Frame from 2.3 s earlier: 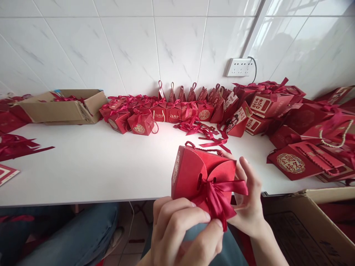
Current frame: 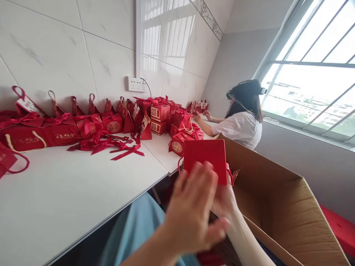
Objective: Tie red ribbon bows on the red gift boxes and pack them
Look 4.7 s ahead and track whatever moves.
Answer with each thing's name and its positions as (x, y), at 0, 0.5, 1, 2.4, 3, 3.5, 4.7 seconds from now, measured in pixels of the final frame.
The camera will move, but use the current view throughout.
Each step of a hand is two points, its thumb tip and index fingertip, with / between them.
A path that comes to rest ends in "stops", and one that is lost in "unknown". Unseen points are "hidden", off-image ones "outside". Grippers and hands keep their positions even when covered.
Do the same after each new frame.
red gift box with ribbon bow: (191, 165) (205, 169) (192, 169) (195, 188) (205, 179) (231, 168) hidden
left hand: (213, 220)/(208, 189) (221, 233)/(226, 218) (191, 244)/(203, 250) (206, 217)/(213, 224) (164, 174)/(159, 183) (158, 172)/(157, 168) (156, 181)/(158, 170)

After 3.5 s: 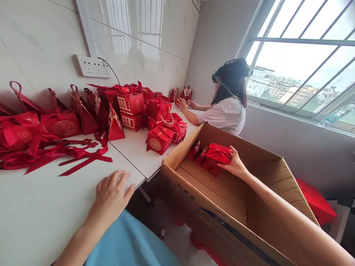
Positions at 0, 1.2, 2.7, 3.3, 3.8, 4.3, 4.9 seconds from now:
left hand: (130, 182)/(130, 175) (130, 191)/(133, 177) (143, 190)/(143, 177) unknown

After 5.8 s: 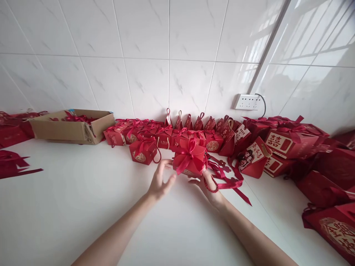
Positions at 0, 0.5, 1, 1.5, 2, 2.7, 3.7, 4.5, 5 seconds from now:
red gift box with cord handles: (189, 160) (181, 169) (189, 176) (182, 181) (185, 187) (185, 186) (184, 186) (170, 195) (170, 195)
red satin ribbon: (189, 154) (179, 159) (189, 164) (182, 169) (185, 172) (185, 173) (184, 173) (171, 180) (182, 176)
left hand: (177, 173)/(173, 163) (174, 172)/(175, 155) (167, 164)/(173, 171) (183, 176)/(175, 160) (179, 171)/(177, 169) (174, 180)/(170, 187) (174, 190)/(166, 195) (138, 153)/(134, 164) (141, 151)/(147, 149)
right hand: (201, 167)/(191, 165) (202, 166)/(198, 169) (202, 163)/(199, 169) (196, 170)/(201, 180) (200, 167)/(204, 176) (199, 168)/(204, 177) (198, 170)/(202, 179) unknown

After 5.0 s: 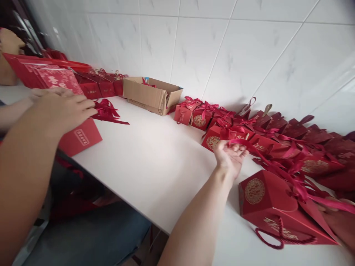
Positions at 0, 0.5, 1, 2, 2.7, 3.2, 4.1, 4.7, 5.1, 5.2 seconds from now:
red gift box with cord handles: (280, 209) (280, 209) (280, 209) (254, 186) (249, 190) (251, 191) (250, 193) (242, 192) (246, 191) (260, 199)
red satin ribbon: (297, 188) (290, 186) (282, 185) (274, 183) (255, 182) (257, 183) (256, 185) (247, 184) (253, 180) (269, 187)
left hand: (224, 135)/(226, 134) (210, 128)/(208, 143) (294, 176)/(295, 182) (264, 173)/(249, 159) (239, 169)/(219, 170) (235, 171)/(217, 173) (231, 180)/(213, 179) (230, 181)/(210, 178) (241, 183)/(225, 188) (253, 188)/(231, 194)

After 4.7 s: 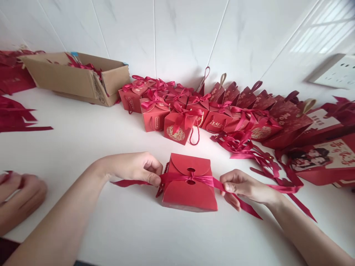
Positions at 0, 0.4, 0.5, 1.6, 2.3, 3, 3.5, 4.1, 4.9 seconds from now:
red gift box with cord handles: (189, 184) (190, 185) (201, 191) hidden hidden (280, 250) outside outside hidden
red satin ribbon: (191, 177) (195, 172) (207, 178) hidden hidden (288, 225) outside outside outside
left hand: (165, 185)/(149, 184) (179, 183)/(169, 187) (187, 187)/(172, 194) unknown
right hand: (221, 185)/(223, 198) (234, 195)/(229, 201) (255, 210)/(247, 212) unknown

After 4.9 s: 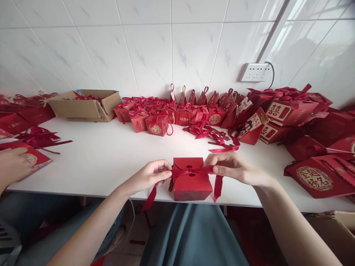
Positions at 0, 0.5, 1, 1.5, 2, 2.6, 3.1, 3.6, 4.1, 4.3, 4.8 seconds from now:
red satin ribbon: (190, 171) (186, 169) (185, 167) (185, 166) (188, 157) (187, 165) (186, 166) (188, 167) (193, 167) stops
left hand: (172, 172)/(169, 176) (171, 176)/(171, 175) (177, 166)/(175, 171) (179, 166)/(181, 170) (190, 160)/(195, 163) (195, 157)/(187, 157) (181, 170)/(186, 168) (187, 168)/(186, 167) (192, 166)/(189, 169) (195, 166)/(191, 169) (192, 160)/(189, 167)
right hand: (211, 169)/(212, 176) (191, 163)/(184, 165) (190, 165)/(190, 164) (192, 162)/(188, 163) (192, 164)/(187, 167) (190, 163)/(201, 165) (197, 168)/(201, 175) (198, 166)/(202, 174) (202, 165)/(210, 176) (202, 166)/(208, 178) (207, 172)/(197, 174)

